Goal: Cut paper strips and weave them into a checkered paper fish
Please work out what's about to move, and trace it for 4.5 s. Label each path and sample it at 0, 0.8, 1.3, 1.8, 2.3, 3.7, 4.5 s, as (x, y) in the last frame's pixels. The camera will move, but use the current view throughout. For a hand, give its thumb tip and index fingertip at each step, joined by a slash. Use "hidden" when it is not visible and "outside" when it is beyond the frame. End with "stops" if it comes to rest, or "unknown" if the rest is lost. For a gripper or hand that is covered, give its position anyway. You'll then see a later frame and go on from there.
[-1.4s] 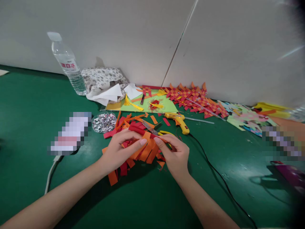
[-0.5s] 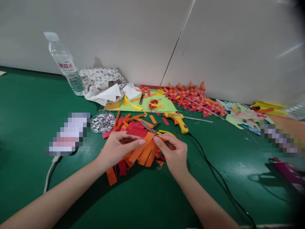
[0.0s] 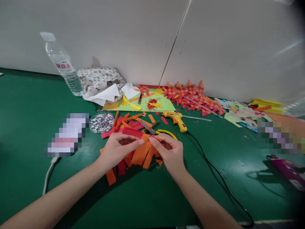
orange and red woven paper piece: (142, 147) (142, 147) (142, 147) (142, 148) (141, 151) (156, 138) (150, 143)
folded orange paper strip: hidden hidden hidden hidden hidden (130, 145) (121, 131)
left hand: (144, 144)/(142, 143) (144, 144)/(141, 142) (145, 144)/(142, 142) (146, 144)/(144, 147) (145, 146)/(143, 147) (129, 138)/(128, 139) (125, 118)/(124, 126)
right hand: (151, 139)/(150, 140) (151, 139)/(150, 139) (151, 139)/(151, 140) (150, 140)/(149, 141) (146, 142)/(147, 141) (164, 127)/(165, 129) (156, 132)/(156, 133)

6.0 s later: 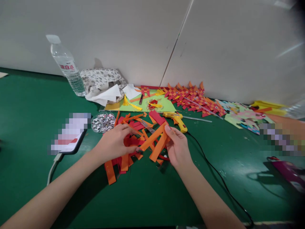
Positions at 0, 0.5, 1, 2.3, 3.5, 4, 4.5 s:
orange and red woven paper piece: (157, 137) (157, 137) (154, 140) (139, 152) (144, 145) (145, 142) (143, 142)
folded red paper strip: hidden (135, 125) (125, 119) (142, 138) (153, 127) (158, 121) (154, 125)
left hand: (138, 146)/(135, 136) (132, 130)/(129, 128) (127, 119)/(122, 128) (141, 137)/(136, 143) (148, 145)/(139, 155) (146, 141)/(143, 147) (147, 144)/(139, 151)
right hand: (166, 127)/(165, 129) (166, 127)/(165, 129) (163, 129)/(163, 131) (145, 143)/(145, 142) (150, 139)/(149, 138) (159, 131)/(154, 130) (153, 136)/(152, 138)

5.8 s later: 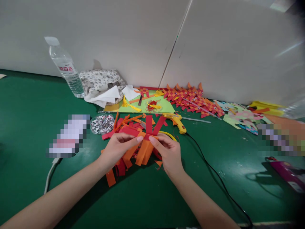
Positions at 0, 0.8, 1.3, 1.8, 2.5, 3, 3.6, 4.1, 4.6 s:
orange and red woven paper piece: (142, 146) (142, 145) (140, 145) (139, 147) (139, 153) (143, 148) (143, 148) (140, 151) (140, 149)
folded red paper strip: (153, 127) (151, 128) (150, 128) (147, 130) (145, 131) (149, 128) (148, 128) stops
left hand: (143, 140)/(141, 142) (144, 141)/(144, 144) (141, 139)/(141, 135) (141, 139)/(141, 137) (142, 141)/(142, 141) (139, 136)/(139, 136) (142, 138)/(139, 138) stops
right hand: (150, 139)/(151, 138) (149, 140)/(149, 140) (148, 141)/(148, 140) (147, 142)/(145, 141) (145, 145)/(144, 145) (149, 140)/(150, 145) (149, 140)/(151, 146) (146, 144)/(146, 147) (148, 142)/(147, 145)

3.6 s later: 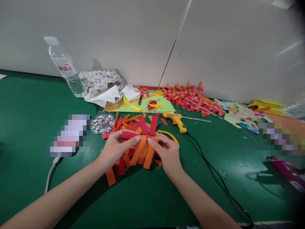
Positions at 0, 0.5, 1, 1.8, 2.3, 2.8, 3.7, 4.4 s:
orange and red woven paper piece: (142, 148) (139, 150) (140, 149) (142, 146) (142, 147) (140, 147) (141, 145) (140, 138)
folded red paper strip: (148, 127) (145, 130) (147, 128) (150, 125) (148, 127) (147, 126) (153, 144) (154, 131)
left hand: (141, 137)/(139, 137) (142, 138)/(140, 139) (143, 139)/(141, 136) (144, 143)/(137, 137) (145, 141)/(143, 144) (143, 140)/(141, 139) (141, 136)/(136, 141) (134, 130)/(135, 129)
right hand: (149, 139)/(150, 145) (145, 144)/(146, 146) (147, 142)/(147, 145) (150, 139)/(150, 143) (147, 140)/(148, 144) (149, 139)/(148, 146) (148, 142)/(144, 142) (149, 138)/(148, 142)

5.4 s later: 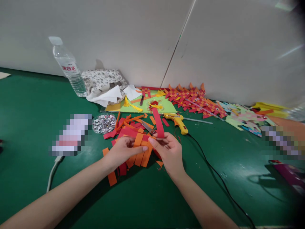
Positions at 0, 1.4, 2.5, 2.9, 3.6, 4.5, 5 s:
orange and red woven paper piece: (141, 146) hidden (136, 148) (138, 148) (138, 143) (135, 138) (136, 136)
folded red paper strip: (159, 124) (170, 123) (142, 135) (146, 129) (160, 127) (150, 142) (148, 144)
right hand: (151, 139)/(154, 138) (165, 135)/(162, 141) (143, 148)/(148, 144) (144, 147)/(149, 143) (171, 137)/(166, 146) (165, 143)/(168, 156) (162, 142)/(169, 157)

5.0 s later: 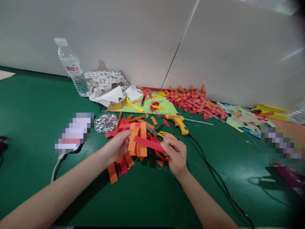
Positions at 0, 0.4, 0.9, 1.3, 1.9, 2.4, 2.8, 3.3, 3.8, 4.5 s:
orange and red woven paper piece: (138, 135) (137, 135) (139, 137) (141, 136) (142, 139) (141, 132) (142, 132) (141, 130) stops
folded red paper strip: (149, 144) (151, 145) (153, 146) (147, 145) (152, 140) (151, 136) (150, 133) stops
left hand: (137, 133)/(141, 135) (136, 130)/(141, 132) (137, 132)/(140, 134) (138, 132)/(143, 134) (141, 139)/(145, 134) (141, 137)/(134, 139) (140, 136)/(143, 133) (140, 136)/(137, 136) (140, 136)/(131, 139) (140, 136)/(137, 137)
right hand: (163, 142)/(169, 156) (164, 142)/(170, 155) (164, 143)/(169, 157) (161, 144)/(163, 158) (159, 139)/(161, 137) (131, 153)/(130, 152) (133, 155)/(134, 157) (136, 150)/(135, 151) (136, 150)/(134, 153) (139, 151)/(136, 155)

